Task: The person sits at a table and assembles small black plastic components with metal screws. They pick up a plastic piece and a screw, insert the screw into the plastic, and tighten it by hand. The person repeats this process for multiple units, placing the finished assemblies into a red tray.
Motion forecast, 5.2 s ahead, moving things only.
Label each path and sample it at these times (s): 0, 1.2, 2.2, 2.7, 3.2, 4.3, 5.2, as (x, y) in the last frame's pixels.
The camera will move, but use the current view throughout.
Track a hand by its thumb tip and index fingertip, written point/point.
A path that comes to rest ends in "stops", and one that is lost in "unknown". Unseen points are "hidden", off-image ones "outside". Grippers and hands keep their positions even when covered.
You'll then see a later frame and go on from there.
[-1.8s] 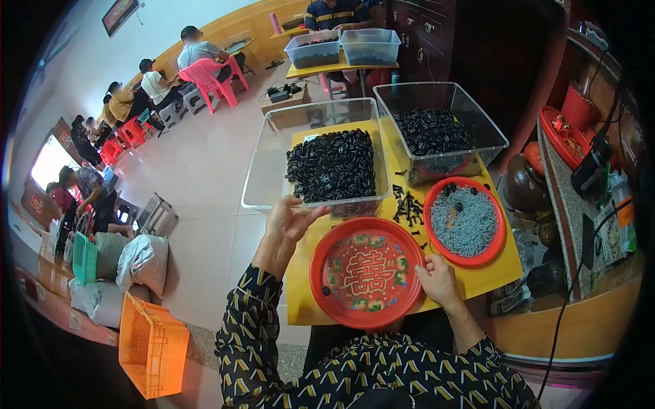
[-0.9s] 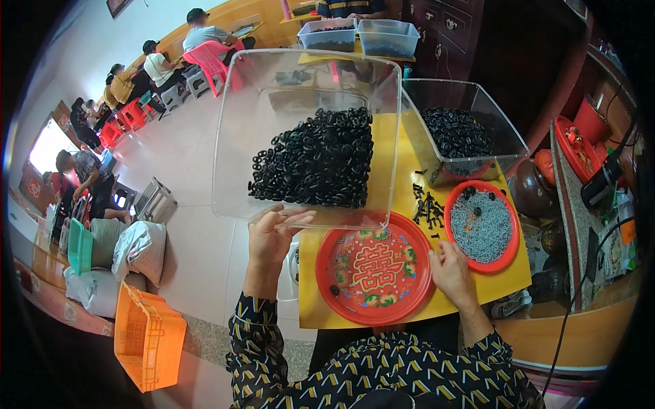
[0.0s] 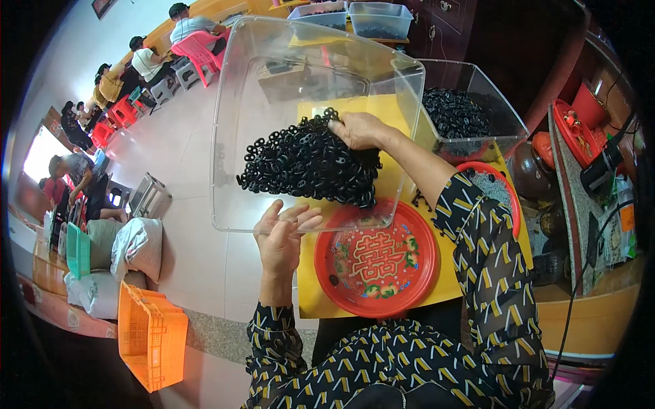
large clear plastic bin with white label: (315, 128) (322, 132) (338, 137) (335, 139) (333, 138) (342, 125) (336, 122)
batch of black oval plastic pieces: (327, 164) (345, 179) (377, 241) (376, 261) stops
left hand: (292, 220)/(288, 199) (299, 225)/(296, 199) (308, 215)/(305, 192) (309, 215)/(300, 191) (307, 216)/(302, 191) (317, 214)/(313, 193) (318, 212)/(321, 189)
right hand: (329, 125)/(345, 131) (377, 210)/(381, 193) (350, 163)/(370, 179) (386, 206)/(382, 222) (420, 205)/(412, 216) (358, 158)/(374, 149) (356, 152)/(368, 154)

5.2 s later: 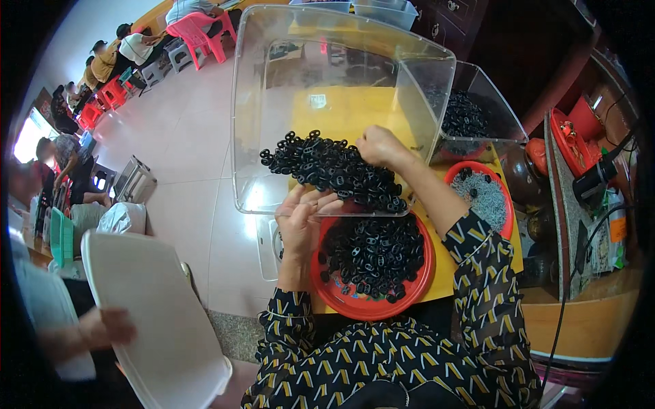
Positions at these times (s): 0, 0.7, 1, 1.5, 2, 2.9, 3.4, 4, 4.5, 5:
large clear plastic bin with white label: (340, 110) (338, 110) (337, 109) (328, 101) (337, 106) stops
batch of black oval plastic pieces: (374, 256) (374, 256) (374, 256) (365, 256) (364, 253) (377, 245) (377, 247) (379, 253) (375, 250) (380, 232)
left hand: (314, 203)/(317, 180) (316, 202)/(320, 179) (314, 202)/(318, 179) (311, 150)/(319, 149) (318, 124)/(319, 133) (399, 267)/(380, 238) (386, 268)/(363, 240) (381, 238)/(362, 213) (378, 286)/(357, 262) (393, 280)/(377, 255)
right hand: (355, 143)/(366, 146) (333, 151)/(347, 146) (352, 121)/(359, 129) (368, 218)/(380, 216) (371, 262)/(372, 239) (405, 233)/(408, 211) (405, 232)/(408, 211) (409, 231)/(407, 212) (397, 246)/(401, 221) (383, 256)/(384, 230)

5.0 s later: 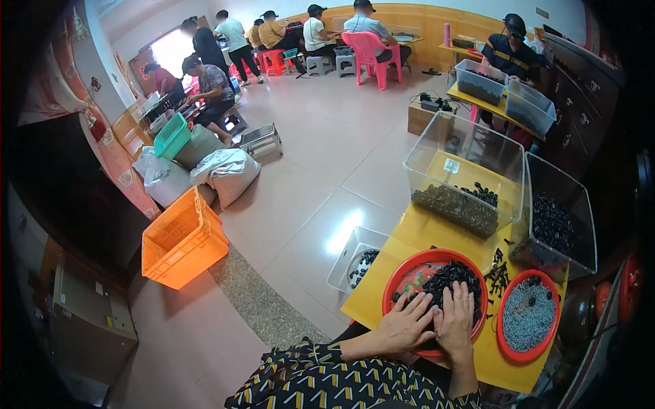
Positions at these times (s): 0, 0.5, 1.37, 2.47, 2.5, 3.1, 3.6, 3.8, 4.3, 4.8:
batch of black oval plastic pieces: (446, 291) (444, 301) (456, 304) (446, 305) stops
pinch of small silver screws: hidden hidden (534, 321) hidden hidden (430, 260) (419, 267) stops
left hand: (431, 334)/(433, 307) (447, 308)/(449, 278) (428, 340)/(441, 303) (399, 318)/(400, 301) (400, 318)/(401, 301) (396, 313)/(398, 303) (393, 310)/(396, 303) (393, 309)/(396, 303) (387, 305)/(390, 300) (402, 295)/(406, 292)
right hand: (438, 310)/(451, 290) (468, 312)/(478, 300) (531, 316)/(540, 310) (471, 275)/(477, 283) (454, 272)/(461, 279) (434, 239)/(435, 258) (421, 245)/(424, 261) (432, 262)/(434, 266) (424, 293)/(423, 290) (423, 307)/(428, 304)

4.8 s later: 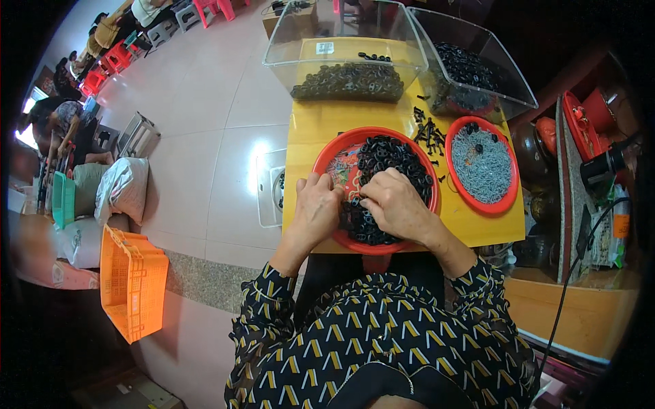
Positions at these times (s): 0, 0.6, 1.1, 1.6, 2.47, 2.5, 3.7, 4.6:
black oval plastic piece: hidden (365, 233) (385, 232) (396, 233) (374, 219) (374, 219) (402, 216) (382, 222)
left hand: (336, 200)/(339, 195) (356, 238)/(360, 233) (344, 207)/(349, 198) (348, 194)/(351, 189) (362, 219)/(365, 216) (363, 219)/(365, 217) (344, 200)/(344, 193) (364, 216)/(364, 208)
right hand: (365, 203)/(369, 197) (372, 232)/(366, 242) (389, 232)/(384, 232) (398, 233)/(394, 229) (380, 221)/(377, 215) (379, 222)/(377, 216) (401, 218)/(403, 215) (391, 222)/(384, 217)

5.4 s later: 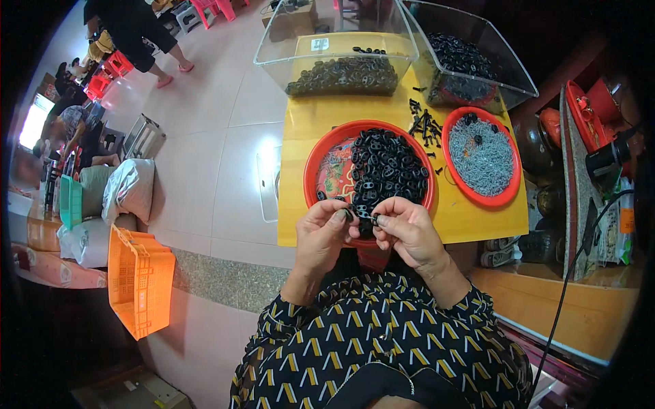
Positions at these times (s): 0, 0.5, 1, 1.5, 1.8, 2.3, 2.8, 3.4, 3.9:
black oval plastic piece: (376, 218) (367, 215) (363, 219) (363, 223) (364, 225) (363, 217) (365, 226) hidden hidden
black oval plastic cap: (348, 215) (353, 215) (359, 220) (361, 223) (362, 226) (362, 217) (364, 225) hidden hidden
left hand: (343, 215)/(348, 203) (353, 224)/(354, 206) (358, 228)/(359, 210) (360, 230)/(361, 214) (362, 233)/(363, 215) (363, 224)/(364, 206) (365, 234)/(363, 211) (319, 208)/(320, 197) (338, 202)/(340, 198)
right hand: (380, 218)/(376, 212) (370, 216)/(372, 212) (369, 221)/(371, 217) (372, 223)/(370, 218) (371, 224)/(371, 222) (372, 215)/(371, 215) (369, 222)/(370, 227) (422, 133)/(417, 135) (378, 181)/(378, 175)

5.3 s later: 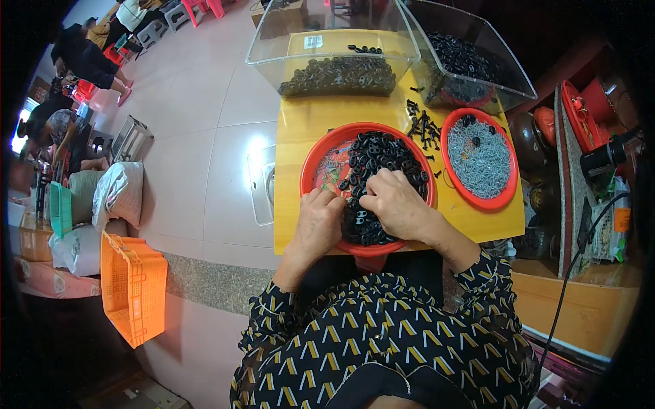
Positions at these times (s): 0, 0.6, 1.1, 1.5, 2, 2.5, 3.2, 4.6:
black oval plastic piece: hidden (386, 188) (388, 206) (388, 217) (373, 213) (366, 218) stops
left hand: (336, 211)/(343, 205) (341, 191)/(344, 184) (341, 195)/(343, 191) (341, 201)/(345, 191) (355, 213)/(355, 207) (352, 218)/(354, 211) (361, 223)/(362, 221) (358, 219)/(356, 209)
right hand: (375, 206)/(373, 206) (390, 183)/(392, 181) (392, 207)/(386, 203) (389, 219)/(387, 213) (381, 214)/(374, 203) (371, 222)/(371, 216) (373, 223)/(374, 219) (377, 218)/(373, 211)

